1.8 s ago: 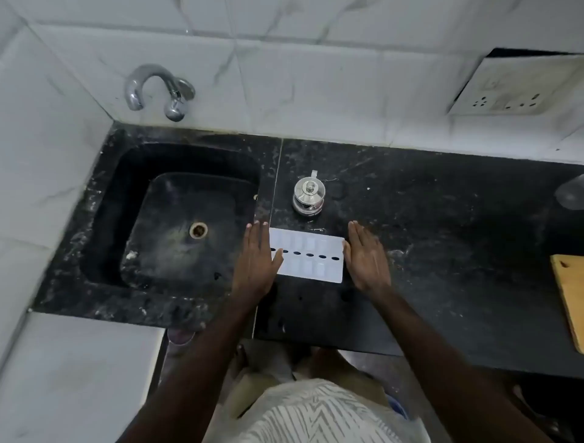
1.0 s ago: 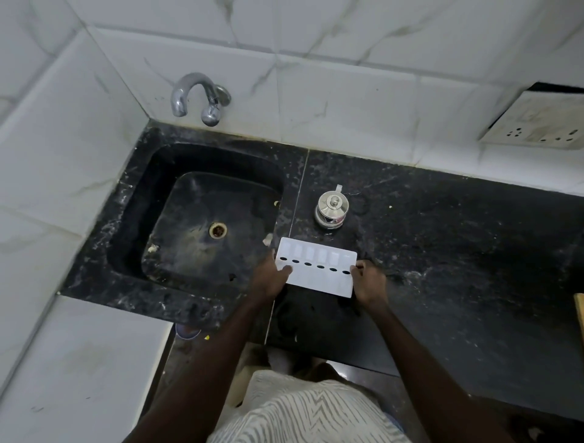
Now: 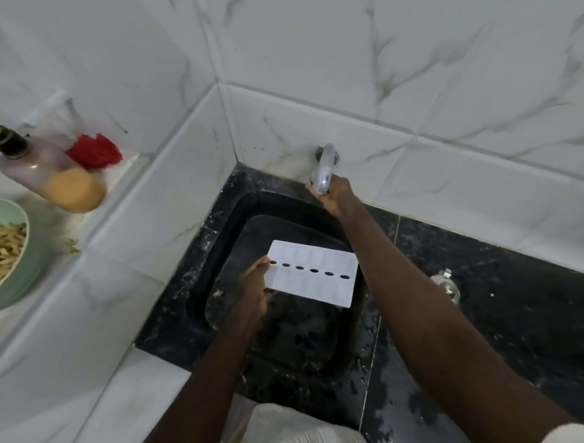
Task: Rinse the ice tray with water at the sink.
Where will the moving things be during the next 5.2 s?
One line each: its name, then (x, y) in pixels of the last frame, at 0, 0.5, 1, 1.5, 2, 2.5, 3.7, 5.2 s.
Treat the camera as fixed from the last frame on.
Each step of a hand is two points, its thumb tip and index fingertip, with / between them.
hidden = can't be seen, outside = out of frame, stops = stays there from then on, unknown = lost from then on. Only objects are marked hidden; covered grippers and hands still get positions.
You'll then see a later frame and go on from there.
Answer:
white plastic ice tray: (310, 272) (334, 265) (340, 260) (342, 256) (342, 256) (341, 254) (334, 263) (327, 246)
left hand: (271, 263)/(272, 260) (295, 251)/(297, 251) (302, 246)/(303, 245) (304, 244)/(307, 243) (305, 244)/(307, 243) (304, 243)/(306, 243) (289, 245)/(291, 244) (287, 237)/(288, 235)
right hand: (321, 182)/(317, 178) (319, 176)/(314, 181) (323, 181)/(322, 186) (322, 180)/(321, 185) (324, 181)/(324, 184) (319, 178)/(319, 187) (305, 243)/(300, 240) (310, 233)/(310, 231)

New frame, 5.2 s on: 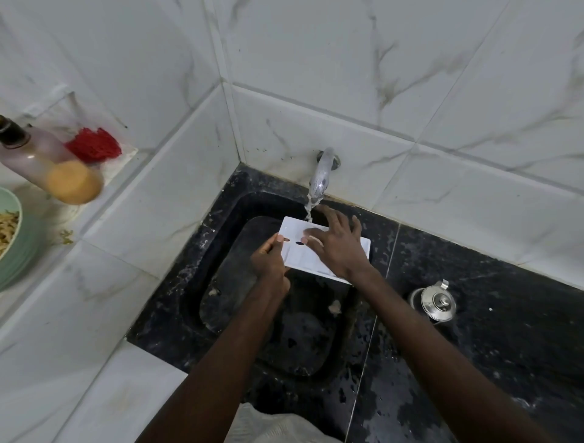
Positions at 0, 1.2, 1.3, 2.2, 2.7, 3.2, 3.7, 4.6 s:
white plastic ice tray: (322, 250) (308, 246) (304, 246) (288, 242) (287, 246) (285, 239) (275, 242) (269, 249)
left hand: (283, 239)/(284, 238) (268, 239)/(269, 238) (267, 236)/(270, 239) (273, 236)/(270, 239) (269, 241)/(265, 240) (272, 234)/(269, 234) (258, 236)/(254, 234) (270, 232)/(269, 235)
right hand: (306, 237)/(306, 234) (306, 246)/(307, 232) (304, 250)/(307, 231) (301, 244)/(303, 238) (314, 242)/(315, 235) (302, 246)/(308, 238) (312, 248)/(313, 243) (306, 267)/(309, 261)

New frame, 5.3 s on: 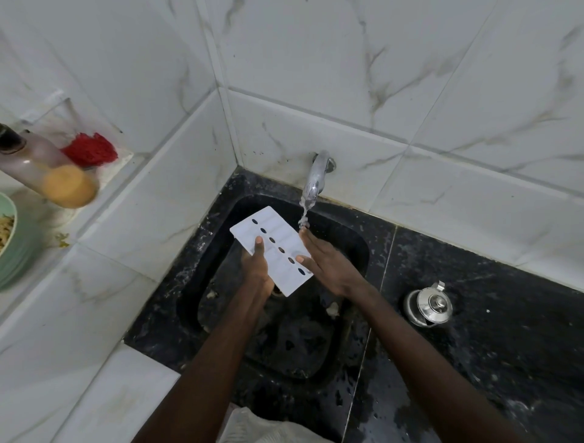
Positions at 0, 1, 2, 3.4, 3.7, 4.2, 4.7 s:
white plastic ice tray: (276, 248) (276, 252) (311, 266) (284, 240) (293, 246) (279, 242) (270, 241)
left hand: (262, 240)/(263, 241) (263, 239)/(267, 240) (295, 244)/(297, 247) (264, 229)/(278, 236) (272, 235)/(283, 236) (258, 232)/(270, 237) (253, 234)/(257, 233)
right hand: (299, 255)/(303, 229) (293, 259)/(297, 228) (299, 241)/(303, 218) (284, 264)/(283, 237) (285, 259)/(287, 231) (290, 286)/(290, 250) (308, 283)/(306, 256)

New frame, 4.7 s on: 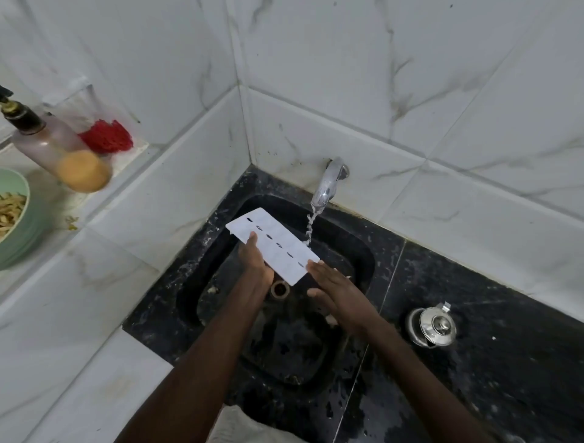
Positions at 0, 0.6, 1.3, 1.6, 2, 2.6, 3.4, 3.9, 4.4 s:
white plastic ice tray: (275, 243) (266, 246) (298, 277) (303, 272) (306, 271) (310, 274) (299, 263) (301, 263) (290, 255)
left hand: (258, 235)/(263, 234) (272, 271)/(272, 247) (280, 245)/(289, 250) (285, 242)/(290, 241) (283, 242)/(287, 239) (291, 244)/(294, 239) (280, 240)/(279, 237) (280, 237)/(280, 234) (271, 231)/(267, 228)
right hand: (309, 290)/(310, 262) (299, 272)/(299, 254) (298, 243)/(300, 238) (292, 245)/(297, 236) (295, 243)/(303, 233) (297, 243)/(300, 222) (293, 259)/(301, 239) (298, 247)/(309, 235) (290, 260)/(295, 246)

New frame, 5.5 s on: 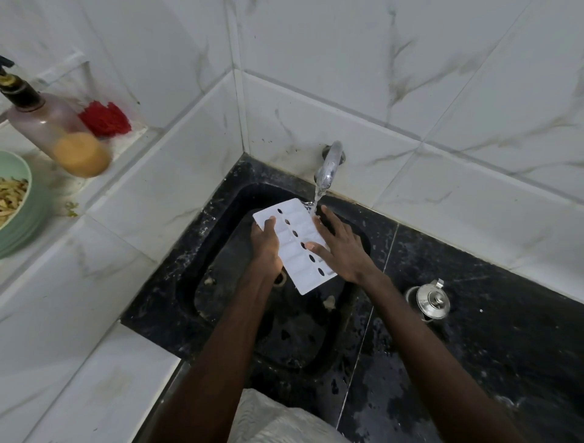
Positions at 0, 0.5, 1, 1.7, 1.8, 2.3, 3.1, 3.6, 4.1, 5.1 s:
white plastic ice tray: (297, 243) (288, 231) (291, 234) (293, 232) (292, 233) (286, 231) (276, 225) (275, 223) (277, 227) (287, 243)
left hand: (273, 220)/(271, 220) (262, 214)/(257, 213) (272, 214)/(262, 216) (281, 216)/(268, 214) (281, 219)/(269, 218) (272, 218)/(264, 218) (258, 213)/(247, 212) (257, 210)/(246, 210) (262, 215)/(255, 213) (245, 216)/(275, 227)
right hand: (308, 243)/(316, 215) (305, 248)/(316, 236) (299, 252)/(306, 234) (301, 243)/(303, 234) (311, 238)/(309, 234) (310, 238)/(313, 236) (312, 240)/(317, 233) (301, 251)/(307, 239) (301, 240)/(316, 215) (287, 272)/(288, 239)

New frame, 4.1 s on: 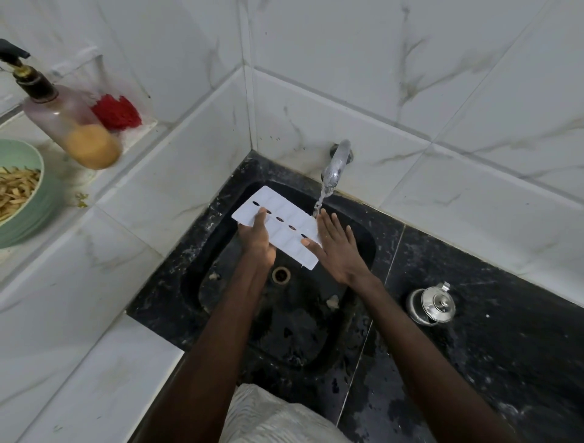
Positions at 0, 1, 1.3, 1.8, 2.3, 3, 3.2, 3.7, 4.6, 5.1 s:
white plastic ice tray: (282, 225) (292, 240) (279, 251) (293, 269) (295, 265) (282, 244) (287, 240) (300, 236) (302, 231) (290, 229)
left hand: (268, 212)/(261, 210) (250, 212)/(280, 224) (250, 216)/(263, 235) (270, 243)/(270, 249) (297, 257)/(288, 256) (279, 235)/(269, 232) (281, 232)/(275, 227) (291, 227)/(286, 222) (293, 222)/(288, 216) (283, 222)/(277, 219)
right hand: (306, 238)/(321, 214) (291, 270)/(293, 237) (295, 291)/(296, 261) (299, 294)/(299, 285) (303, 286)/(303, 277) (308, 268)/(311, 252) (315, 264)/(317, 248) (300, 214)/(298, 204) (323, 228)/(322, 210) (319, 242)/(316, 226)

